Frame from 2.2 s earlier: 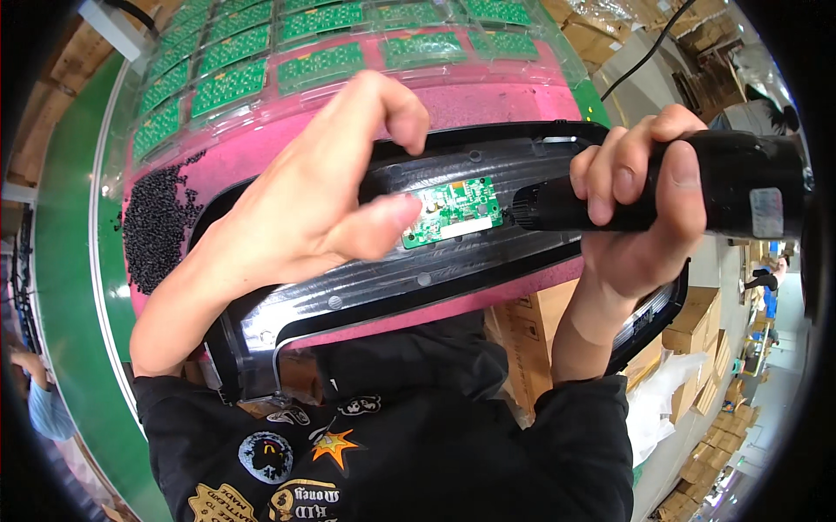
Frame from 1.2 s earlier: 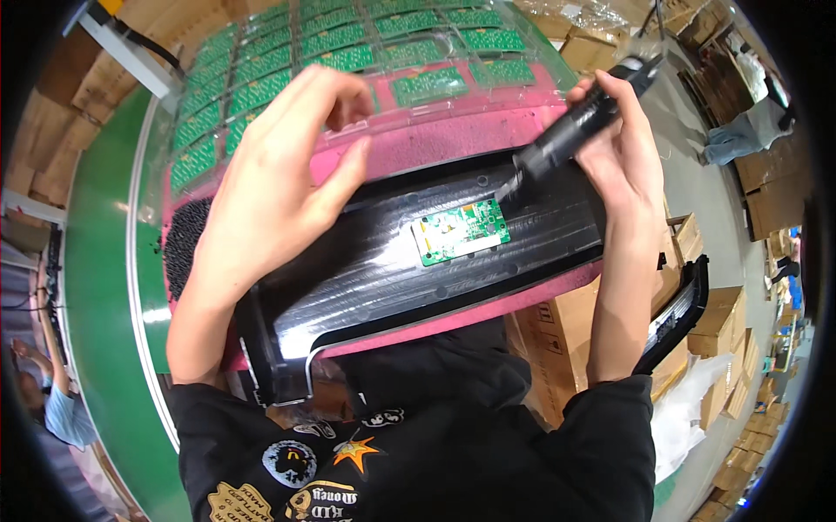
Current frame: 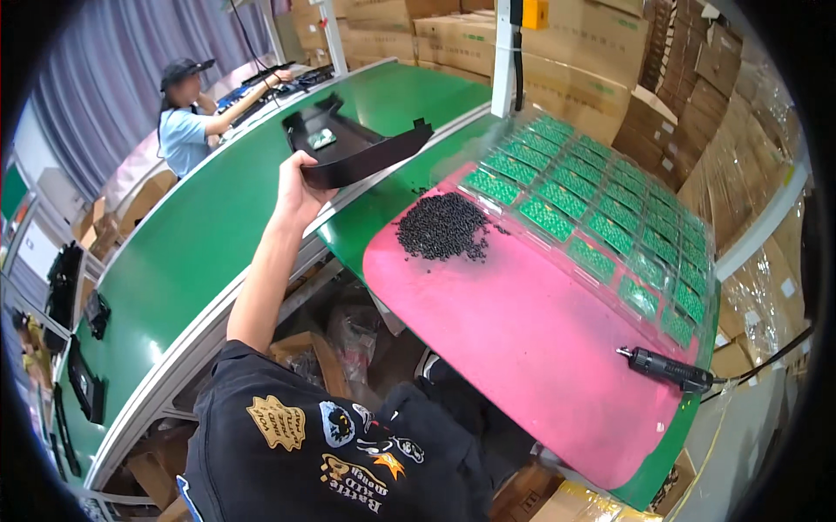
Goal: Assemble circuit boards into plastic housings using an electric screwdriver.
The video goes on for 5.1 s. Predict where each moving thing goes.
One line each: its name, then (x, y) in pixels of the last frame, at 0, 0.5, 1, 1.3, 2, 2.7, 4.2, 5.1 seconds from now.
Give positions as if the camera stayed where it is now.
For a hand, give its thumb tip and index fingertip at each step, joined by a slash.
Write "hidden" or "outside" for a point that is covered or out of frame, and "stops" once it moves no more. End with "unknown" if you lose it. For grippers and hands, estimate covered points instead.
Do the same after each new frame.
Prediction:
black electric screwdriver: (669, 369) (669, 369) (669, 369) (669, 369) (669, 369) (669, 369) (669, 369) (694, 331)
black plastic housing with circuit board: (340, 141) (315, 168) (327, 179) stops
black plastic housing: outside hidden (651, 430) (563, 417) (553, 383) stops
green circuit board: hidden hidden hidden (687, 289) (687, 289) (688, 276) (579, 380) (584, 380)
left hand: (310, 160)/(317, 160) (319, 157)/(314, 152) (512, 188)/(527, 190) (540, 332)/(562, 310) (537, 307)/(536, 290) (523, 298)/(527, 278) (533, 376)/(572, 348) (537, 375)/(577, 346)
right hand: outside outside outside (591, 497)/(596, 490) (687, 323)/(701, 292) (696, 299)/(703, 256) (589, 415)/(615, 380) (716, 314)/(730, 308)

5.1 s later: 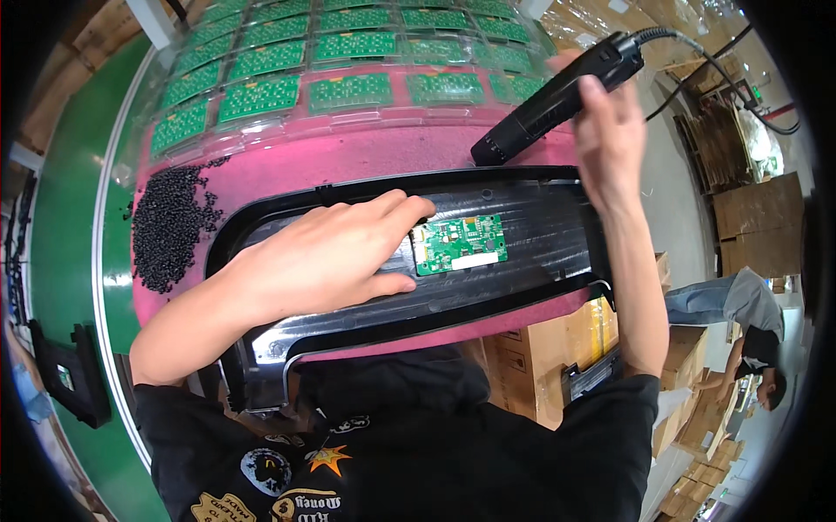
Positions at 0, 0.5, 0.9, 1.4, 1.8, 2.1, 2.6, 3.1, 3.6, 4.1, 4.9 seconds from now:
black electric screwdriver: (559, 100) (570, 134) (613, 206) (621, 270) (610, 269) (615, 277) (630, 182) (610, 177) (616, 200) (598, 239) (563, 182)
left hand: (400, 283)/(420, 212) (441, 242)/(431, 198) (427, 262)/(425, 245) (439, 270)/(428, 247) (439, 281)/(430, 247) (433, 272)/(434, 248) (402, 289)/(400, 270) (401, 288)/(383, 280) (410, 275)/(399, 260) (427, 248)/(428, 230) (392, 188)/(382, 173)
right hand: (589, 75)/(598, 60) (630, 90)/(578, 85) (717, 194)/(650, 105) (767, 349)/(754, 225) (758, 363)/(750, 232) (737, 343)/(733, 223) (693, 174)/(621, 106) (665, 150)/(594, 103) (715, 189)/(631, 95) (754, 324)/(723, 186) (677, 166)/(523, 75)

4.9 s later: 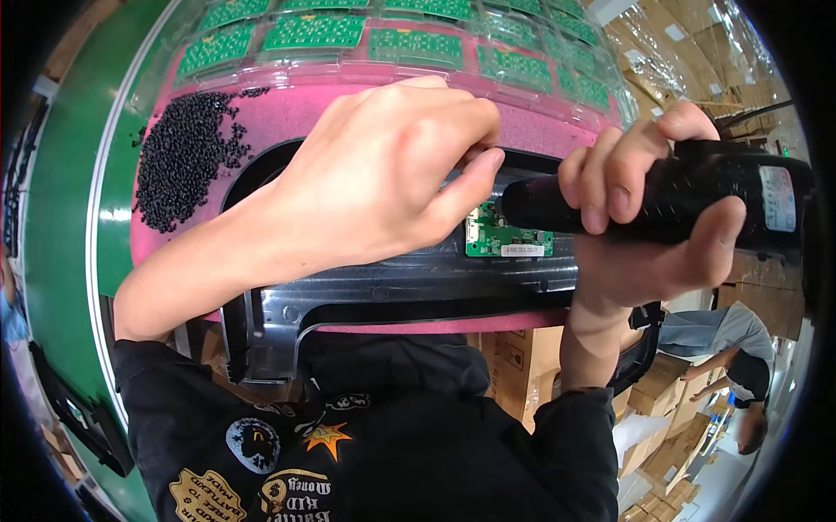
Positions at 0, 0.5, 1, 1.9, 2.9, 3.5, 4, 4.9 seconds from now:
black electric screwdriver: (660, 198) (625, 169) (657, 228) (684, 289) (690, 255) (691, 236) (673, 306) (666, 303)
left hand: (480, 157)/(474, 138) (467, 177)/(467, 161) (466, 205)/(467, 187) (467, 189)/(492, 157) (226, 123)/(229, 126) (237, 98)/(242, 96) (448, 217)/(448, 191) (462, 189)/(486, 157)
right hand: (763, 219)/(660, 90) (731, 174)/(596, 62) (777, 299)/(732, 175) (760, 405)/(768, 260) (746, 298)/(702, 198) (743, 272)/(679, 170) (759, 419)/(781, 312) (747, 421)/(750, 252)

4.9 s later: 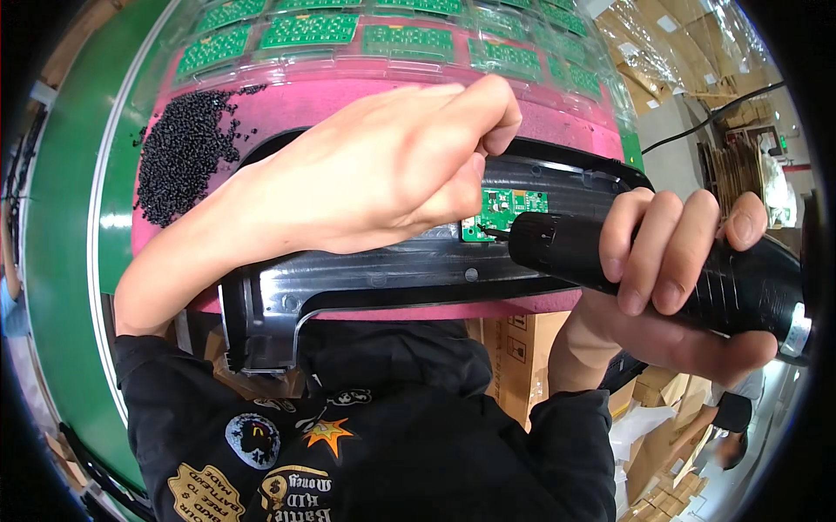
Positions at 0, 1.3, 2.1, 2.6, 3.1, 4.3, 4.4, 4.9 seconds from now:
black electric screwdriver: (660, 268) (652, 286) (649, 228) (616, 167) (577, 126) stops
black plastic housing: (438, 235) (438, 235) (438, 235) (438, 235) (477, 200) (56, 176) (57, 183) (41, 236)
black plastic housing: (634, 361) (634, 361) (634, 361) (634, 361) (634, 361) (698, 286) (699, 268) (490, 220)
green circuit board: (504, 215) (504, 215) (504, 215) (504, 215) (507, 221) (43, 188) (42, 195) (35, 236)
left hand: (455, 171)/(477, 140) (461, 252)/(473, 219) (455, 180)/(470, 163) (390, 146)/(395, 112) (313, 102)/(329, 76) (40, 211)/(49, 208) (45, 199)/(40, 209) (279, 67)/(281, 54)
right hand: (755, 392)/(742, 215) (737, 425)/(739, 226) (700, 356)/(619, 167) (692, 116)/(648, 110) (708, 275)/(730, 276) (638, 330)/(642, 331) (639, 324)/(644, 328) (593, 307)/(605, 299)

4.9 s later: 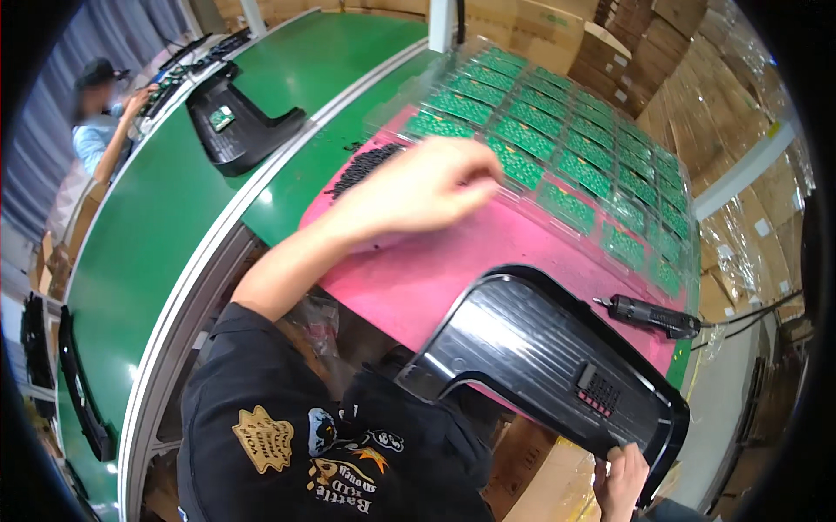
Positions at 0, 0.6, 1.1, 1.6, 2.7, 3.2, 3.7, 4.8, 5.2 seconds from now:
black electric screwdriver: (650, 316) (650, 316) (650, 316) (650, 316) (650, 316) (650, 316) (660, 324) (709, 373) (697, 390)
black plastic housing: (555, 365) (555, 359) (554, 361) (545, 360) (545, 360) (525, 348) (534, 361) stops
green circuit board: (584, 174) (584, 174) (595, 157) (666, 302) (580, 361) (589, 362) stops
left hand: (491, 190)/(492, 178) (317, 155)/(309, 118) (529, 269)/(527, 256) (577, 333)/(621, 264) (535, 360)/(568, 322) (531, 227)/(537, 202) (425, 204)/(437, 196) (624, 332)/(625, 330) (591, 352)/(598, 337)
right hand: (600, 462)/(613, 458) (624, 232)/(626, 214) (595, 180)/(612, 132) (663, 324)/(703, 257) (592, 393)/(616, 357) (652, 393)/(679, 370) (700, 333)/(702, 319) (769, 385)/(771, 346) (738, 460)/(765, 408)

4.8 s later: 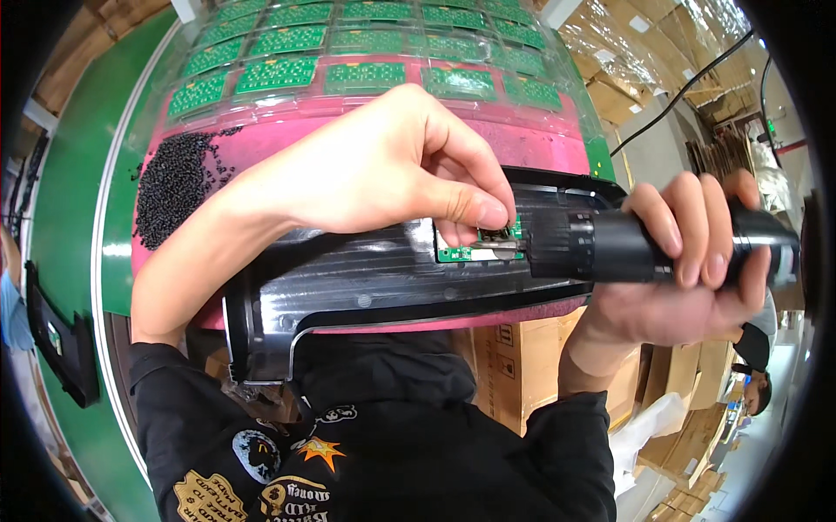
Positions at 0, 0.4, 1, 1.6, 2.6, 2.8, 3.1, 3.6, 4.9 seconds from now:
black electric screwdriver: (660, 245) (643, 308) (632, 287) (650, 215) (630, 260) (625, 268) (626, 269) (626, 253) (640, 173)
left hand: (495, 227)/(499, 217) (470, 258)/(470, 234) (443, 240)/(468, 220) (410, 246)/(452, 235) (458, 247)/(482, 221) (465, 233)/(500, 216) (466, 225)/(497, 205) (442, 199)/(459, 185) (424, 204)/(434, 191)
right hand: (766, 261)/(755, 198) (738, 389)/(766, 300) (728, 382)/(751, 286) (688, 195)/(652, 158) (760, 295)/(740, 230) (761, 330)/(749, 256) (762, 323)/(750, 242) (733, 276)/(669, 168) (570, 178)/(546, 126)

